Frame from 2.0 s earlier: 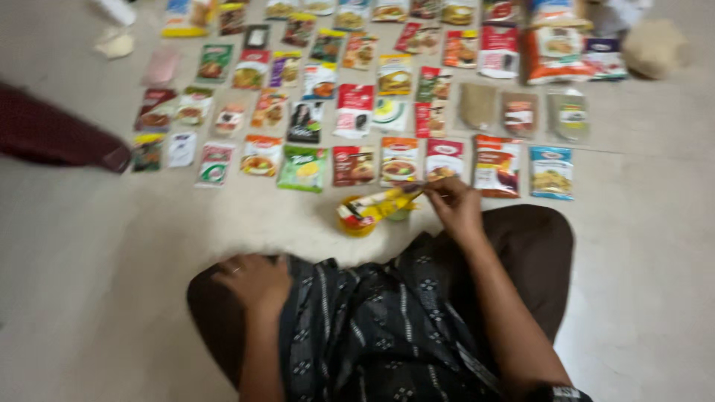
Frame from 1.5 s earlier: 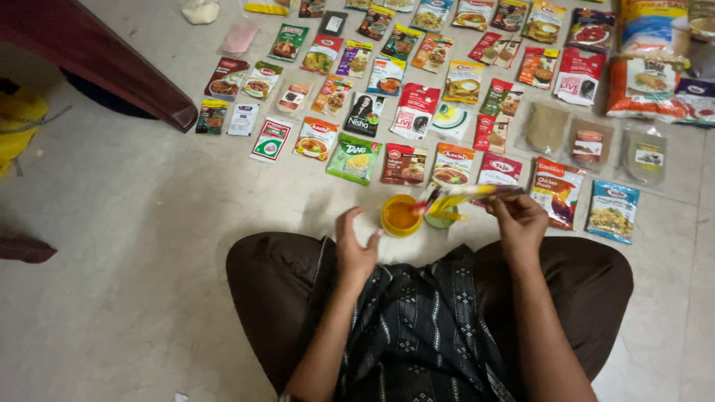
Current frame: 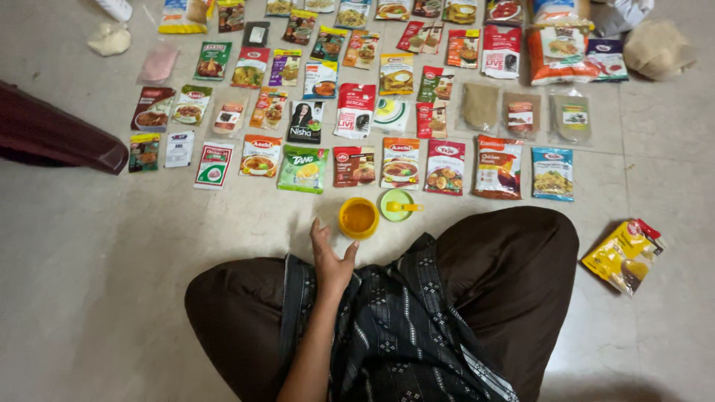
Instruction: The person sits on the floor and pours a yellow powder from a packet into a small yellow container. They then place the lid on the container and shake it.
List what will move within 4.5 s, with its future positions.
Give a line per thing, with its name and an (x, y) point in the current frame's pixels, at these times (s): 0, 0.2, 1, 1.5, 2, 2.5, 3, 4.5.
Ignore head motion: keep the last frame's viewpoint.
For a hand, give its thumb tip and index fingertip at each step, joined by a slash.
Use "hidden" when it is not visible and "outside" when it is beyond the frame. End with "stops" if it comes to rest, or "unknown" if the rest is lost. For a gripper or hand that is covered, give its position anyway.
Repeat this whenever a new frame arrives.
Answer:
light green lid: (395, 205) (395, 205) (395, 205) (395, 205) (395, 205) (395, 205) (395, 205) (382, 211)
small yellow spoon: (403, 207) (403, 207) (403, 207) (409, 200) (390, 190) (364, 227) hidden hidden
left hand: (356, 245)/(315, 219) (359, 246)/(316, 218) (370, 245)/(326, 211) (370, 243)/(340, 204) stops
right hand: (653, 315)/(653, 321) (666, 304)/(681, 306) (414, 225)/(410, 185) (425, 202)/(419, 198) (408, 186)/(407, 183) (371, 227)/(365, 221) (368, 226)/(363, 218) (381, 234)/(374, 189)

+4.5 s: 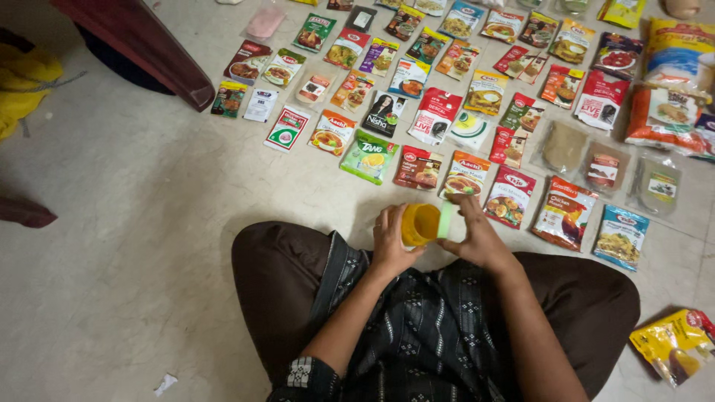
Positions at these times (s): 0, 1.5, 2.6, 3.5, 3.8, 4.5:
right hand: (440, 243)/(447, 197) (442, 228)/(455, 196) (515, 223)/(542, 201) (602, 292)/(600, 270) (584, 274)/(590, 270) (694, 283)/(674, 271)

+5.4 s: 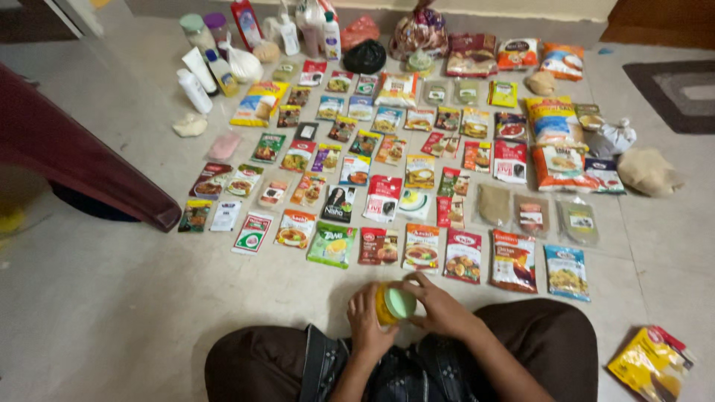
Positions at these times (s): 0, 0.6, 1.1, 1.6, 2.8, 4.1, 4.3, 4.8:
right hand: (410, 323)/(389, 280) (401, 317)/(396, 278) (397, 311)/(396, 273) (580, 303)/(586, 295) (385, 322)/(384, 280) (384, 324)/(387, 281) (382, 323)/(389, 281) (384, 312)/(399, 274)

